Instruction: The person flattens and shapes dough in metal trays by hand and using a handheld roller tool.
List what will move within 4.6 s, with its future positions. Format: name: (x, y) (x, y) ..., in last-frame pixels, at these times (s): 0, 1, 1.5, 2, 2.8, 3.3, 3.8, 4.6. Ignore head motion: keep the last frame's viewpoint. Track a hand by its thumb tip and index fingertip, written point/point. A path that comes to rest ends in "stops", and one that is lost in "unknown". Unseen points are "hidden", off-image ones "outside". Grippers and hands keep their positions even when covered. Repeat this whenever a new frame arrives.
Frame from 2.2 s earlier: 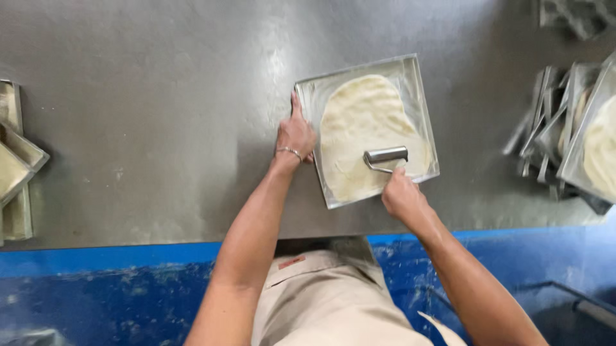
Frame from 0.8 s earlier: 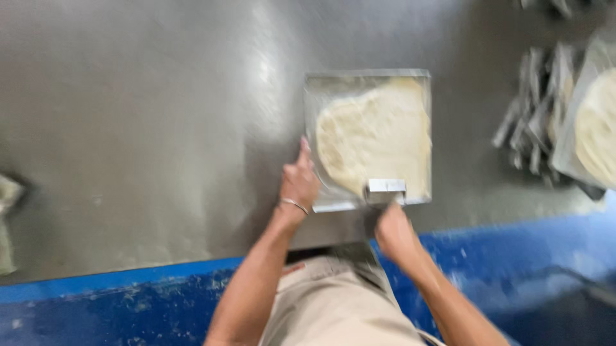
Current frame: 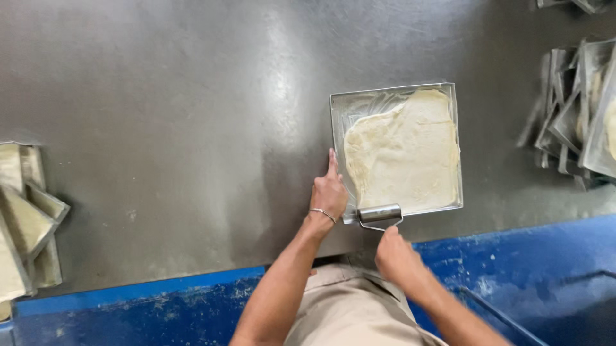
square metal tray of dough: (397, 152) (400, 154) (385, 152) (398, 150) (411, 146) (405, 162) (387, 160) (374, 182)
steel handheld dough roller: (383, 223) (375, 171) (428, 210) (411, 192) (380, 215) (394, 178) (442, 215) (408, 249)
left hand: (340, 176)/(328, 148) (342, 155)/(332, 130) (324, 217)/(297, 188) (340, 184)/(329, 158) (349, 173)/(337, 141) (348, 167)/(339, 142) (351, 230)/(311, 203) (315, 172)/(314, 148)
right hand: (386, 238)/(389, 224) (382, 207)/(382, 205) (421, 225)/(427, 232) (400, 202)/(413, 204) (382, 233)/(389, 217) (397, 204)/(401, 200) (434, 231)/(443, 237) (407, 258)/(418, 262)

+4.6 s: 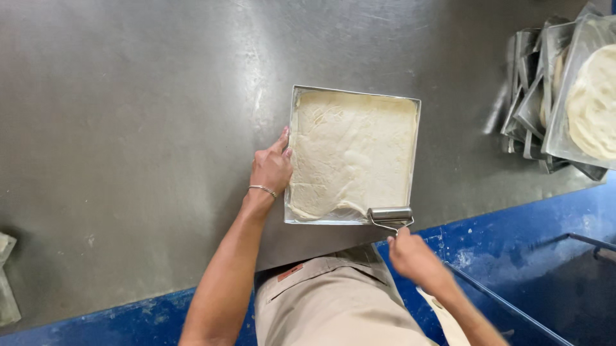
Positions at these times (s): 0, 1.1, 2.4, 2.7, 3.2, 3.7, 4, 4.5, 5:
square metal tray of dough: (352, 157) (370, 133) (376, 142) (378, 139) (384, 143) (381, 132) (368, 132) (369, 143) (373, 137)
steel handheld dough roller: (393, 223) (370, 122) (358, 150) (362, 216) (355, 111) (373, 93) (382, 149) (339, 155) (348, 170)
left hand: (290, 150)/(287, 124) (304, 147)/(298, 123) (311, 112)/(303, 83) (312, 106)/(307, 80) (305, 90)/(318, 88) (305, 110)/(299, 90) (306, 184)/(298, 183) (299, 91)/(303, 81) (296, 92)/(303, 89)
right hand: (392, 233)/(402, 235) (368, 184)/(376, 173) (362, 183)/(365, 183) (370, 234)/(376, 227) (368, 136)/(368, 133) (371, 109)/(387, 117) (381, 151)/(376, 163) (332, 161)/(344, 178) (346, 180)/(357, 198)

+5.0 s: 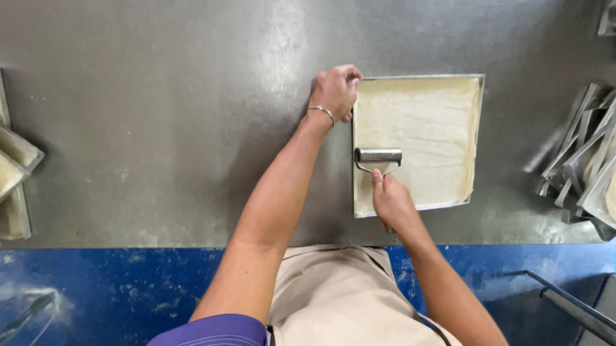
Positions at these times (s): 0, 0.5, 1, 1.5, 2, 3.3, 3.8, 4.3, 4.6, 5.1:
square metal tray of dough: (417, 144) (416, 149) (419, 155) (418, 137) (415, 148) (427, 154) (417, 169) (422, 170) (394, 166) (395, 160)
steel handheld dough roller: (379, 169) (381, 168) (385, 114) (402, 178) (372, 119) (387, 188) (408, 129) (433, 158) (480, 129) (504, 127)
left hand: (357, 82)/(362, 81) (359, 78)/(361, 84) (361, 90)/(359, 100) (341, 179)/(335, 182) (337, 86)/(350, 95) (369, 87)/(372, 87) (365, 98)/(363, 95) (352, 138)/(346, 139) (316, 199)/(311, 206) (324, 119)/(329, 106)
right hand: (376, 178)/(379, 199) (381, 171)/(387, 188) (382, 119)/(392, 141) (401, 187)/(396, 205) (367, 127)/(375, 141) (380, 196)/(384, 207) (408, 132)/(403, 155) (418, 157)/(421, 169) (460, 125)/(448, 145) (385, 185)/(407, 150)

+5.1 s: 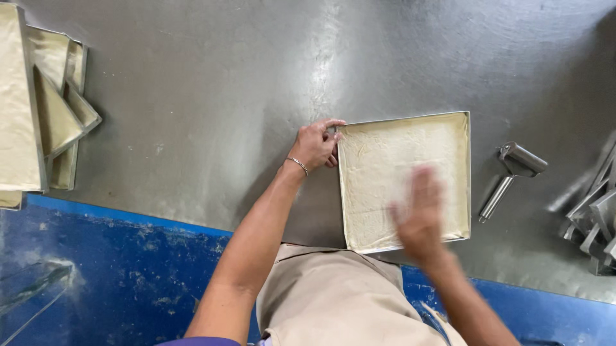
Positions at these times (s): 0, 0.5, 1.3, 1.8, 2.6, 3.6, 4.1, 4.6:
square metal tray of dough: (405, 183) (403, 178) (410, 184) (409, 173) (406, 185) (408, 194) (410, 199) (422, 220)
left hand: (339, 136)/(345, 124) (336, 134)/(344, 128) (340, 127)/(350, 127) (337, 133)/(336, 135) (340, 128)/(347, 127) (347, 138)/(348, 138) (325, 199)/(321, 202) (371, 155)/(383, 146)
right hand: (393, 207)/(418, 174) (327, 215)/(338, 177) (333, 171)/(352, 136) (373, 137)/(402, 123) (327, 199)/(348, 161) (371, 160)/(398, 138) (381, 158)/(413, 137) (356, 192)/(381, 163)

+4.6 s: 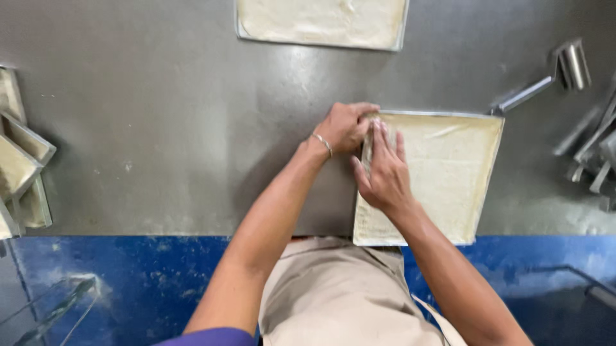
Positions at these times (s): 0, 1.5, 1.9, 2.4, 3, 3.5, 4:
square metal tray of dough: (427, 179) (443, 168) (434, 181) (436, 177) (405, 167) (302, 143) (217, 102)
square metal tray of dough: (321, 18) (321, 18) (321, 18) (321, 18) (321, 18) (321, 18) outside
left hand: (365, 118)/(378, 106) (348, 162)/(350, 157) (366, 121)/(374, 118) (366, 122)/(367, 121) (337, 101)/(336, 99) (211, 174)/(213, 169) (158, 178)/(160, 175)
right hand: (355, 161)/(377, 126) (347, 196)/(373, 158) (345, 185)/(369, 146) (396, 163)/(415, 133) (361, 192)/(377, 159) (403, 27)/(408, 18) (469, 55)/(471, 44)

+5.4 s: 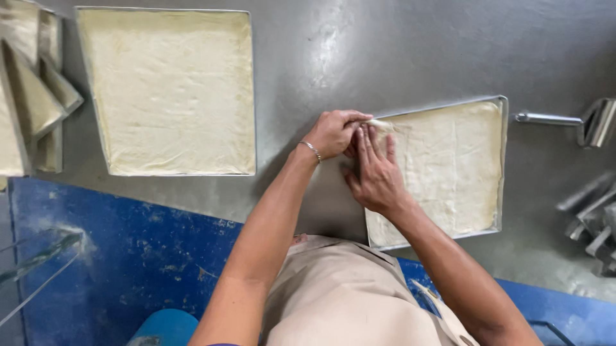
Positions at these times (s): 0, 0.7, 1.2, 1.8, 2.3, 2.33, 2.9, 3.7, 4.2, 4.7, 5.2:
square metal tray of dough: (435, 172) (452, 164) (458, 161) (458, 160) (455, 161) (456, 164) (459, 170) (478, 175) (472, 172) (474, 178) (482, 174)
left hand: (360, 125)/(371, 119) (364, 124)/(366, 121) (354, 118)/(371, 117) (351, 121)/(371, 120) (357, 118)/(371, 117) (356, 119)/(371, 117) (358, 129)/(373, 123) (366, 129)/(368, 128) (363, 225)/(361, 222) (383, 109)/(390, 108) (380, 112)/(387, 109)
right hand: (348, 172)/(365, 132) (381, 147)/(399, 119) (359, 181)/(380, 137) (371, 160)/(388, 118) (360, 209)/(372, 164) (360, 206)/(373, 161) (363, 176)/(369, 134) (408, 142)/(437, 109) (364, 201)/(394, 163) (357, 185)/(384, 143) (379, 158)/(398, 113)

